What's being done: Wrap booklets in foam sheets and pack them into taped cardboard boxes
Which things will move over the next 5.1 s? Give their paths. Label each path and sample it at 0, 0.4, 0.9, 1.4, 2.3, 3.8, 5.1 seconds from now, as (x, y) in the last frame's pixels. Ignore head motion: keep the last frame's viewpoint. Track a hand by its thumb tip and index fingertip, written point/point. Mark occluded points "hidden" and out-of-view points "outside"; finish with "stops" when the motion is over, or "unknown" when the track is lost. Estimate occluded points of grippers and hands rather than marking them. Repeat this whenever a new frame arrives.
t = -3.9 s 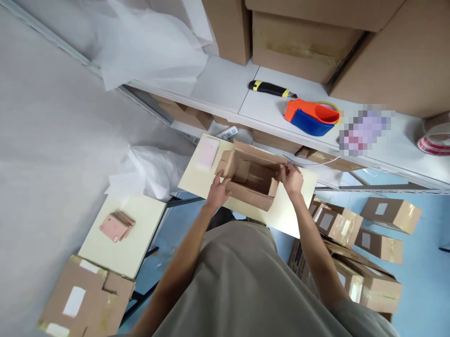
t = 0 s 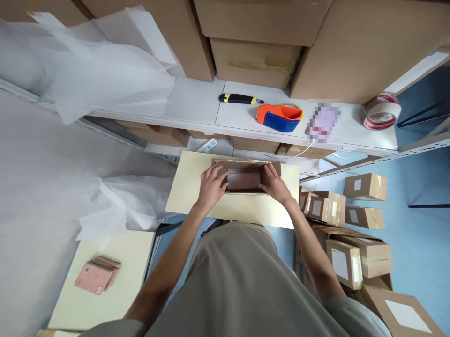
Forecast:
orange and blue tape dispenser: (280, 117) (280, 117) (280, 117) (280, 117) (280, 117) (279, 116) (196, 185)
left hand: (226, 183)/(230, 174) (223, 187)/(225, 176) (232, 189)/(231, 178) (228, 205)/(229, 196) (221, 177)/(224, 167) (240, 138)/(247, 134) (161, 169)/(171, 172)
right hand: (261, 185)/(262, 164) (265, 178)/(265, 167) (261, 160)/(266, 155) (258, 157)/(259, 153) (261, 185)/(263, 180) (272, 123)/(281, 114) (191, 195)/(205, 188)

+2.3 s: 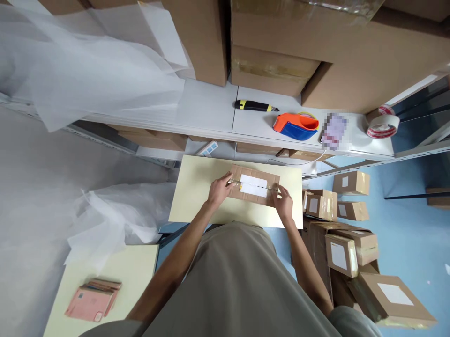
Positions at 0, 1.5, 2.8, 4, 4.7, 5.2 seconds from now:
small cardboard box with white labels: (254, 185) (253, 186) (253, 186) (239, 187) (248, 191) (248, 189)
orange and blue tape dispenser: (296, 125) (297, 124) (218, 194) (226, 184) (216, 187) (232, 192)
left hand: (234, 183)/(236, 173) (269, 148)/(275, 144) (193, 182)/(199, 184) (220, 182)/(221, 187) (229, 195)/(227, 177) (229, 191)/(234, 181)
right hand: (274, 189)/(274, 184) (290, 131)/(298, 122) (218, 206)/(228, 197) (219, 185)/(242, 188) (210, 188)/(232, 191) (223, 193)/(245, 195)

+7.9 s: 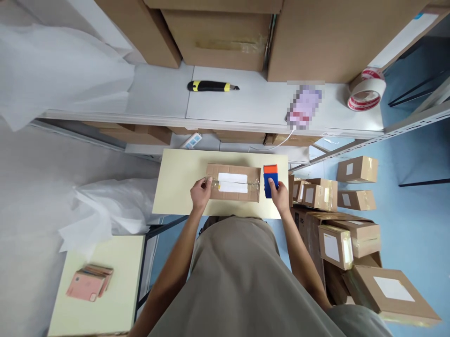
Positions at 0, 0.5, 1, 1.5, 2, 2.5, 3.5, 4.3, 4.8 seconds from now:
small cardboard box with white labels: (233, 183) (237, 171) (233, 179) (233, 179) (233, 179) (233, 179) (233, 179) (233, 176) (234, 174)
orange and blue tape dispenser: (271, 181) (273, 180) (259, 213) (243, 252) (248, 269) (270, 241) (276, 201) (278, 201) (263, 205)
left hand: (210, 178)/(210, 182) (212, 185)/(211, 184) (217, 208)/(216, 206) (224, 254)/(228, 243) (229, 270)/(230, 266) (244, 232)/(245, 232) (241, 197)/(241, 195) (254, 183)/(253, 183) (243, 187)/(236, 184)

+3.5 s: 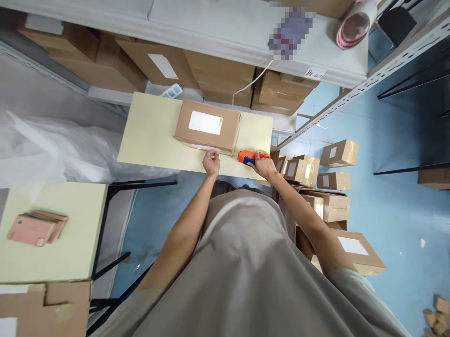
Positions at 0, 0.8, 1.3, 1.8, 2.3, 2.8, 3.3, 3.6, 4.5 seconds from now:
small cardboard box with white labels: (207, 127) (208, 124) (210, 124) (211, 122) (216, 123) (212, 127) (207, 135) (207, 136) (203, 134)
orange and blue tape dispenser: (253, 158) (255, 161) (239, 165) (241, 166) (264, 139) (244, 151) (245, 163) (245, 171) (227, 168)
left hand: (217, 152)/(217, 151) (231, 135)/(231, 139) (218, 137)/(212, 136) (219, 134)/(210, 131) (222, 136)/(213, 132) (206, 140)/(192, 121) (237, 134)/(217, 119) (237, 136)/(220, 119) (233, 151)/(228, 126)
right hand: (248, 162)/(257, 157) (250, 164)/(257, 160) (236, 168)/(241, 164) (241, 170)/(245, 166) (260, 143)/(266, 138) (244, 154)/(245, 147) unknown

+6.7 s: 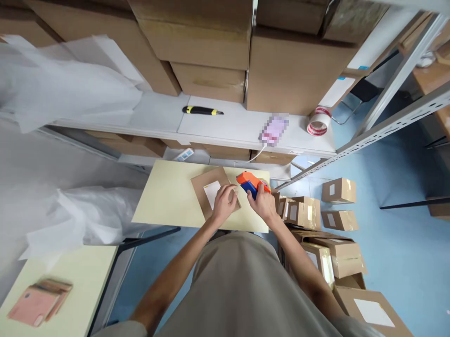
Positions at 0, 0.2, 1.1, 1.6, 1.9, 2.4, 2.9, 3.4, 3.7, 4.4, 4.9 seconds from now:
small cardboard box with white labels: (214, 193) (214, 196) (214, 196) (216, 195) (219, 186) (218, 194) (217, 195) (223, 188) (224, 195) (253, 212) (339, 243)
orange and blue tape dispenser: (252, 184) (239, 153) (235, 123) stops
left hand: (236, 192)/(238, 187) (230, 167)/(234, 160) (205, 166)/(208, 166) (218, 168)/(217, 172) (201, 172)/(202, 178) (205, 192)/(201, 197) (204, 191)/(202, 196) (201, 204)/(202, 198) (203, 212)/(203, 201) (229, 213)/(228, 209) (309, 244)/(302, 238)
right hand: (249, 191)/(257, 186) (236, 164)/(241, 156) (239, 181)/(242, 177) (244, 203)/(236, 206) (247, 195)/(243, 199) (240, 194)/(241, 201) (236, 198)/(238, 204) (240, 208)/(243, 207) (239, 215)/(243, 207) (272, 230)/(273, 244) (357, 258)/(349, 253)

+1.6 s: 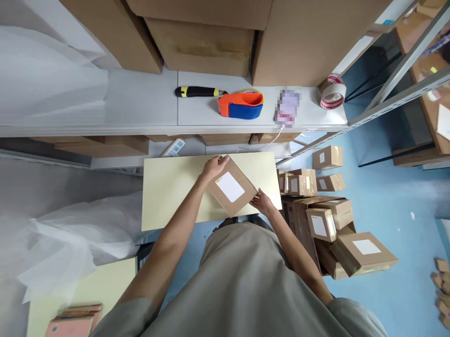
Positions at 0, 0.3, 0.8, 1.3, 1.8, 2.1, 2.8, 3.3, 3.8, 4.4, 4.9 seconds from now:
small cardboard box with white labels: (231, 186) (237, 177) (235, 184) (235, 187) (239, 178) (238, 184) (276, 196) (350, 205) (391, 231) (368, 223) (409, 251)
left hand: (227, 157)/(225, 162) (214, 165)/(213, 171) (220, 185)/(216, 191) (219, 185)/(216, 190) (217, 197)/(216, 191) (219, 204)/(214, 194) (252, 201)/(247, 197) (325, 211)/(317, 208) (379, 243)/(374, 240) (363, 238)/(357, 235) (333, 241)/(329, 226)
right hand: (259, 188)/(252, 192) (267, 180)/(260, 184) (256, 180)/(257, 186) (256, 185)/(255, 190) (259, 193)/(259, 191) (256, 199)/(257, 191) (295, 207)/(295, 218) (361, 213)/(352, 210) (396, 225)/(396, 223) (373, 219)/(374, 214) (348, 223)/(338, 209)

